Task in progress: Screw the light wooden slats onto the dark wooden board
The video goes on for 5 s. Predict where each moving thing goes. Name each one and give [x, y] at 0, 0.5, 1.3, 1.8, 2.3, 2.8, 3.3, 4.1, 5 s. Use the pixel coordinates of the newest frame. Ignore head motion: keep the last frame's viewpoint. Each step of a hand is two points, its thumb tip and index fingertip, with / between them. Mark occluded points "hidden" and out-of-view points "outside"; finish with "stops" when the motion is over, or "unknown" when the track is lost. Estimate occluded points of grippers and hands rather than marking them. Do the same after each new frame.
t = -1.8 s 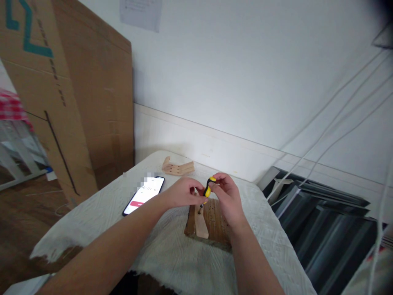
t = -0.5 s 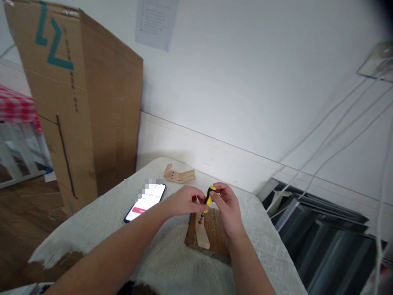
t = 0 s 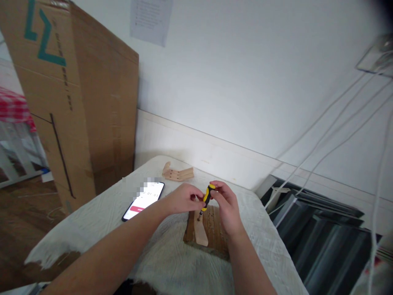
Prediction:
yellow and black screwdriver: [207, 197] [207, 197] [207, 198] [207, 196] [207, 198] [205, 197] [205, 197] [215, 193] [218, 191]
left hand: [206, 207]/[204, 210] [209, 207]/[204, 204] [208, 208]/[203, 206] [208, 207]/[204, 204] [207, 205]/[203, 205] [206, 205]/[202, 206] [204, 207]/[203, 208] [196, 186]/[195, 192] [183, 189]/[193, 181]
right hand: [211, 190]/[211, 184] [209, 190]/[212, 187] [208, 191]/[214, 188] [212, 192]/[211, 185] [210, 191]/[212, 186] [209, 190]/[210, 184] [208, 191]/[210, 186] [222, 185]/[222, 181] [221, 185]/[220, 175]

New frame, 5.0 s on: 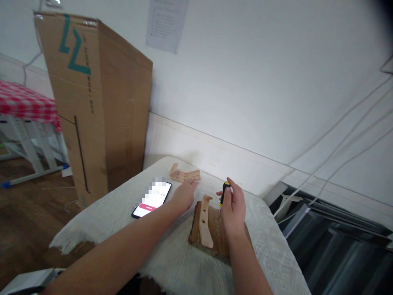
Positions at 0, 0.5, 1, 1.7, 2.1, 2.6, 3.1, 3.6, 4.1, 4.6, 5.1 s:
yellow and black screwdriver: [223, 194] [218, 194] [217, 196] [223, 208] [227, 210] [233, 216] [235, 219] [227, 215] [226, 212] stops
light wooden hooked slat: [184, 178] [186, 178] [186, 182] [188, 175] [221, 179] [227, 212] [227, 220] [223, 227] [220, 227] [218, 225] [217, 225]
left hand: [189, 190]/[199, 183] [189, 191]/[191, 187] [193, 190]/[197, 184] [197, 185]/[200, 189] [223, 210]/[231, 206] [216, 201]/[224, 197] [219, 214]/[225, 211] [214, 220]/[221, 227] [208, 210]/[219, 216] stops
right hand: [227, 188]/[226, 178] [219, 189]/[217, 180] [219, 188]/[216, 181] [223, 187]/[220, 187] [224, 184]/[214, 192] [224, 192]/[221, 198] [223, 206]/[223, 210] [221, 215]/[225, 222] [221, 218]/[222, 222] [219, 217]/[222, 222] [222, 218]/[222, 221]

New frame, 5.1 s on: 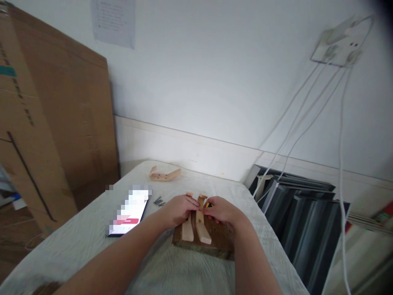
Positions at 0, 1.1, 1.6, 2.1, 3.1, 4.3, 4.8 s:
yellow and black screwdriver: [209, 206] [222, 189] [220, 189] [221, 188] [221, 189] [208, 196] [208, 201]
left hand: [191, 212]/[202, 215] [176, 194]/[184, 197] [173, 192]/[178, 190] [162, 202]/[165, 205] [166, 196]/[168, 200] [194, 191]/[195, 190] [192, 193]/[195, 193]
right hand: [205, 213]/[206, 216] [215, 191]/[214, 192] [215, 190]/[213, 191] [216, 188]/[216, 186] [215, 188]/[215, 188] [197, 196]/[194, 201] [205, 205]/[203, 208]

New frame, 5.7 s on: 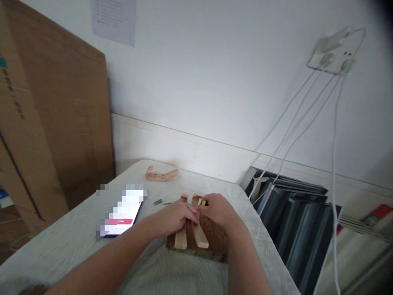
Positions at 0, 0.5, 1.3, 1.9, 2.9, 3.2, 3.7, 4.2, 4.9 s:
yellow and black screwdriver: [205, 202] [204, 206] [202, 206] [203, 206] [198, 214] [195, 217] [193, 221] [192, 215] [203, 211]
light wooden hooked slat: [196, 226] [196, 231] [196, 229] [197, 229] [192, 234] stops
left hand: [183, 219]/[200, 228] [185, 218]/[200, 230] [184, 214]/[196, 225] [184, 215]/[195, 226] [184, 210]/[189, 216] [184, 211]/[187, 220] [183, 210]/[184, 219] [183, 210]/[185, 218] [186, 218]/[195, 226]
right hand: [199, 206]/[200, 210] [200, 211]/[199, 214] [199, 209]/[199, 213] [198, 210]/[201, 213] [194, 220]/[190, 224] [192, 226]/[189, 228] [190, 234]/[187, 228] [189, 225]/[187, 227] [200, 221]/[196, 221]

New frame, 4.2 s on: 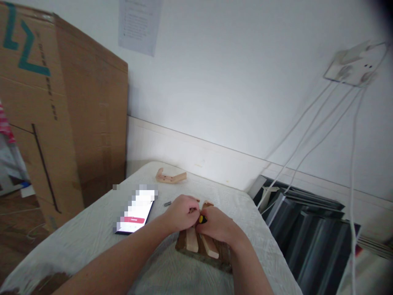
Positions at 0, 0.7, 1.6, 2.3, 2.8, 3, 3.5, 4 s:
yellow and black screwdriver: [203, 219] [214, 216] [214, 221] [224, 207] [224, 210] [226, 212] [224, 211] [220, 211]
left hand: [194, 213]/[196, 222] [196, 222]/[204, 230] [196, 223]/[203, 230] [198, 222]/[205, 229] [199, 213]/[206, 218] [205, 213]/[206, 219] [209, 214]/[209, 219] [213, 221]/[211, 218]
right hand: [199, 229]/[197, 231] [210, 225]/[206, 225] [211, 234]/[208, 234] [216, 216]/[210, 211] [227, 199]/[224, 194] [224, 205]/[224, 198] [221, 206]/[221, 200] [216, 208]/[217, 201]

